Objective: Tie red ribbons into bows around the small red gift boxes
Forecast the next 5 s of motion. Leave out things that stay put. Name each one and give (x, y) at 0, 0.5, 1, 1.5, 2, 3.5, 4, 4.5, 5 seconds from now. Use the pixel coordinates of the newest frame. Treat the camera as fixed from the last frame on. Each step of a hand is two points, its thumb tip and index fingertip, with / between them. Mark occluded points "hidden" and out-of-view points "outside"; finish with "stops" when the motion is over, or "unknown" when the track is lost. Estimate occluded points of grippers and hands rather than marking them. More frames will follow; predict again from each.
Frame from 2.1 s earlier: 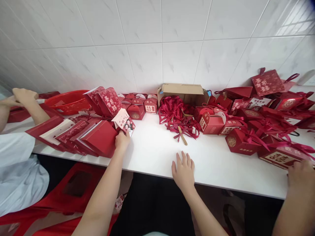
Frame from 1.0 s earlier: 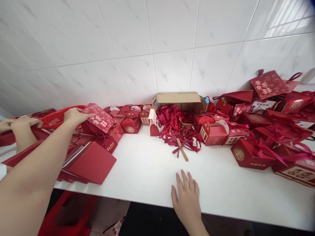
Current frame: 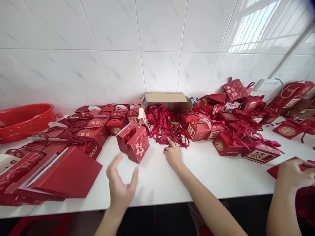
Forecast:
red floral gift box: (139, 145) (139, 145) (139, 145) (139, 145) (139, 145) (139, 145) (139, 145) (139, 144) (155, 177)
red ribbon strap: hidden (147, 183) (145, 214) (143, 229) outside hidden (148, 220) (149, 224) hidden
left hand: (136, 167)/(121, 155) (138, 182)/(141, 175) (140, 206)/(146, 200) (141, 210)/(143, 211) outside (149, 210)/(147, 217) (147, 207)/(144, 216) (134, 143)/(124, 131) (144, 172)/(147, 172)
right hand: (166, 151)/(164, 152) (150, 172)/(146, 174) (145, 198)/(143, 198) (144, 212)/(135, 210) outside (146, 222)/(146, 218) (147, 213)/(147, 215) (148, 215)/(149, 214) (158, 180)/(154, 181)

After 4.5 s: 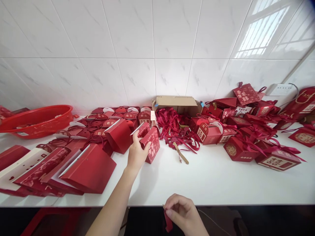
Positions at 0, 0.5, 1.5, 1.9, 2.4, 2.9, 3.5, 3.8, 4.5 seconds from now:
red floral gift box: (152, 144) (168, 177) (168, 179) (169, 181) (165, 191) (170, 195) (168, 196) (170, 196) (168, 193)
red ribbon strap: (168, 220) hidden hidden (150, 185) (148, 183) (156, 208) (158, 209) (157, 211) (162, 225)
left hand: (149, 142)/(140, 130) (161, 169)/(163, 170) (163, 177)/(164, 173) (158, 182)/(152, 179) (142, 178)/(136, 167) (158, 198)/(162, 194) (162, 203)/(164, 194) (161, 204)/(165, 201) (158, 216)/(168, 211)
right hand: (166, 211)/(167, 210) (175, 178)/(171, 179) (172, 172)/(174, 164) (173, 178)/(179, 165) (171, 199)/(173, 188) (172, 207)/(172, 199) (171, 207)/(170, 199) (169, 210)/(169, 202) (170, 210)/(172, 205)

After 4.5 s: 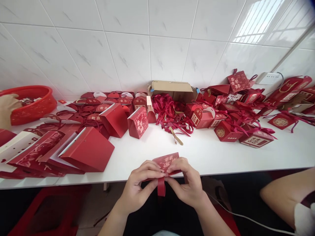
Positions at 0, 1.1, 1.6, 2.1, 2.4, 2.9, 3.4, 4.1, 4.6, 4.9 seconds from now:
red floral gift box: (166, 164) (161, 175) (186, 169) (225, 144) stops
red floral gift box: (138, 123) (138, 123) (138, 123) (151, 136) (164, 158) (160, 164) (154, 156) (153, 150) (153, 147) (153, 147)
red ribbon strap: (161, 186) (160, 186) (201, 158) hidden hidden hidden hidden hidden hidden hidden
tan ribbon strap: (176, 136) (176, 136) (176, 136) (176, 136) (176, 136) (176, 136) (176, 136) (180, 139) (180, 141) (175, 151)
red ribbon strap: hidden hidden hidden hidden hidden hidden hidden (179, 140) (177, 143) (172, 156)
left hand: (158, 181)/(166, 175) (155, 177)/(156, 160) (144, 140)/(136, 127) (146, 136)/(145, 135) (157, 157)/(157, 153) (152, 159)/(154, 158) (148, 152)/(147, 150) (147, 144)/(146, 142) (152, 155)/(133, 147) (163, 165)/(165, 165)
right hand: (168, 176)/(170, 171) (166, 178)/(160, 176) (195, 157)/(194, 159) (198, 145)/(207, 131) (171, 155)/(175, 141) (184, 150)/(177, 148) (182, 145)/(179, 141) (180, 147)/(177, 146) (175, 153)/(174, 154) (180, 157)/(176, 157)

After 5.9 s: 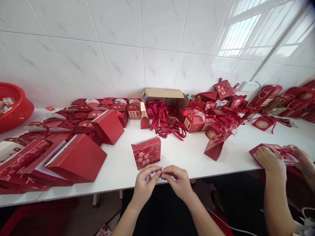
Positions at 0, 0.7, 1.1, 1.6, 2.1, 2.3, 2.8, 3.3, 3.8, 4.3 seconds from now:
red floral gift box: (147, 152) (147, 152) (148, 153) (148, 155) (148, 154) (148, 156) (152, 153) (158, 170) stops
tan ribbon strap: (163, 175) (167, 211) (157, 179) (147, 159) (145, 159) (146, 158) (142, 167) (136, 184) (144, 204) (150, 188)
left hand: (161, 172)/(164, 169) (155, 180)/(154, 184) (140, 150)/(135, 149) (139, 148)/(134, 137) (143, 149)/(146, 144) (143, 148)/(147, 147) (149, 162)/(135, 154) (123, 184)/(126, 183) (148, 186)/(159, 191) (146, 176)/(151, 174)
right hand: (163, 176)/(160, 173) (168, 200)/(167, 200) (165, 172)/(164, 172) (150, 151)/(149, 150) (149, 150)/(148, 150) (150, 148)/(148, 149) (157, 158)/(164, 157) (161, 178)/(167, 176) (159, 190)/(165, 188) (160, 182)/(165, 181)

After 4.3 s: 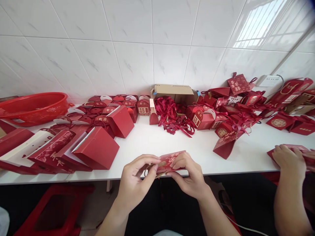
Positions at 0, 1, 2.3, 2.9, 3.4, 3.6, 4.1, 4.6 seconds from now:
red floral gift box: (168, 163) (170, 160) (169, 165) (211, 137) stops
tan ribbon strap: (160, 175) (155, 178) (161, 174) (221, 124) (218, 120) stops
red ribbon strap: (157, 162) (157, 162) (157, 162) (157, 162) (160, 158) (160, 158) (158, 169) (160, 183)
left hand: (156, 166)/(161, 164) (165, 187)/(170, 172) (167, 194)/(157, 155) (152, 175)/(157, 170) (157, 171)/(160, 172) (159, 171)/(162, 170) (157, 180)/(162, 178) (158, 184)/(165, 184)
right hand: (169, 173)/(174, 172) (171, 170)/(174, 172) (172, 168)/(178, 173) (211, 130)/(229, 124) (164, 173)/(164, 169) (163, 172)/(163, 168) (163, 177)/(163, 174) (159, 189)/(159, 189)

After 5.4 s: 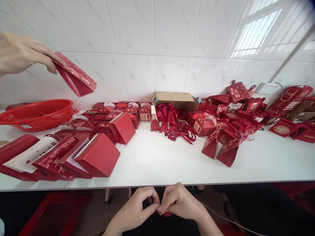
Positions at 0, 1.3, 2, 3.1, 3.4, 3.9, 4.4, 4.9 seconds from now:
red floral gift box: (75, 76) (135, 129) (170, 155) (171, 159) (174, 162) (178, 166) (180, 173) (181, 173)
red ribbon strap: (166, 213) (174, 185) (178, 161) hidden hidden (155, 173) (163, 183) (163, 185)
left hand: (157, 205)/(158, 208) (132, 128)/(124, 124) (161, 155)/(163, 154) (166, 166)/(166, 163) (168, 165)/(160, 156) (146, 169)/(147, 168) (163, 181)/(168, 173) (169, 178)/(173, 175)
right hand: (160, 212)/(156, 213) (171, 184)/(172, 186) (174, 166)/(174, 165) (171, 161)/(175, 152) (172, 163)/(176, 165) (174, 177)/(181, 178) (174, 184)/(181, 185) (173, 185)/(180, 186)

